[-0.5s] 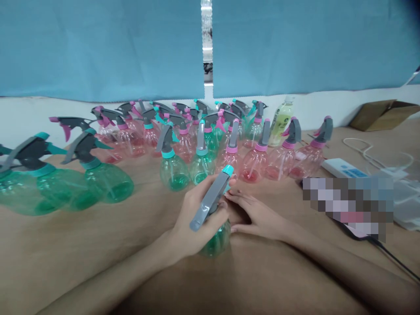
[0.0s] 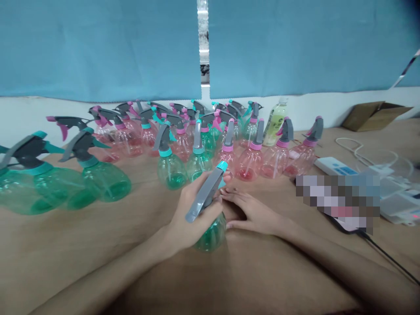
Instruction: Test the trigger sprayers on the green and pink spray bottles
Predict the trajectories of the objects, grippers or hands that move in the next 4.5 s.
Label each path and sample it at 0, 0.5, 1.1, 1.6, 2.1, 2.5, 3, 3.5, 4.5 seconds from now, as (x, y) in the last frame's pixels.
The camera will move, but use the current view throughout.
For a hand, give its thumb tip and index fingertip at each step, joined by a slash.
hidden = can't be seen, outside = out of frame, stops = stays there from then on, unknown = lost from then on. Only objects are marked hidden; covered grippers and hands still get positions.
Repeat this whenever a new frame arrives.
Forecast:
left hand: (219, 199)/(223, 192) (216, 202)/(224, 190) (217, 202)/(224, 191) (217, 202)/(225, 189) (216, 203)/(224, 189) (216, 203)/(224, 189) (217, 202)/(227, 185) (217, 203)/(227, 183) (216, 200)/(217, 199)

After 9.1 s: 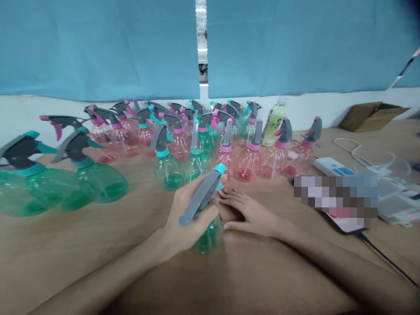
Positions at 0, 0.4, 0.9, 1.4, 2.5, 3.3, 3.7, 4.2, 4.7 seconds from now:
left hand: (214, 202)/(215, 198) (213, 203)/(215, 202) (213, 203)/(215, 203) (213, 203)/(220, 195) (213, 204)/(219, 203) (213, 205)/(213, 206) stops

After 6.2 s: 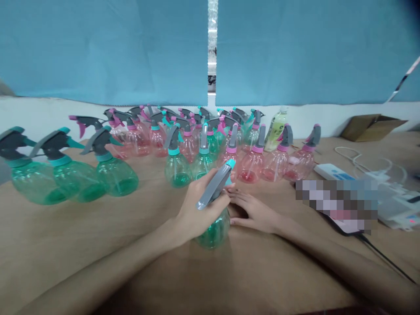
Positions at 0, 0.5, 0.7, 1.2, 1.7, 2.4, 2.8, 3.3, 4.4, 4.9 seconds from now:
green spray bottle with gray sprayer: (214, 217) (179, 223) (154, 230) (118, 226) (149, 180) (149, 171) (148, 167) stops
green spray bottle with gray sprayer: (177, 164) (177, 164) (177, 164) (177, 164) (177, 164) (177, 164) (177, 164) (177, 168) (190, 217) (209, 222)
left hand: (222, 195)/(225, 193) (188, 199)/(191, 182) (162, 201)/(164, 188) (126, 204)/(121, 176) (105, 215)/(105, 198) (119, 221)/(123, 214) (132, 221)/(137, 216) (136, 229)/(142, 224) (203, 205)/(192, 165) (220, 198)/(225, 182)
right hand: (230, 226)/(223, 198) (220, 226)/(212, 203) (179, 246)/(175, 205) (95, 256)/(119, 204) (135, 191)/(153, 169) (138, 181)/(154, 158) (173, 180)/(178, 169) (168, 175)/(183, 154) (174, 244)/(195, 201) (218, 256)/(218, 206)

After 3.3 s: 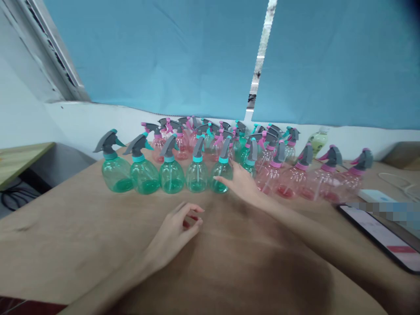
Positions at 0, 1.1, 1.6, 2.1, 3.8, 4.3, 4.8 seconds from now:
green spray bottle with gray sprayer: (222, 171) (251, 217) (268, 225) (266, 213) (264, 207) stops
left hand: (199, 219)/(202, 216) (271, 207)/(256, 171) (282, 203)/(285, 190) (273, 194)/(278, 190) (268, 191)/(272, 191) (269, 191)/(274, 189) unknown
right hand: (217, 177)/(229, 160) (241, 237)/(249, 203) (281, 256)/(273, 211) (276, 233)/(265, 205) (277, 226)/(265, 203) (277, 225)/(265, 203) (277, 220)/(266, 203)

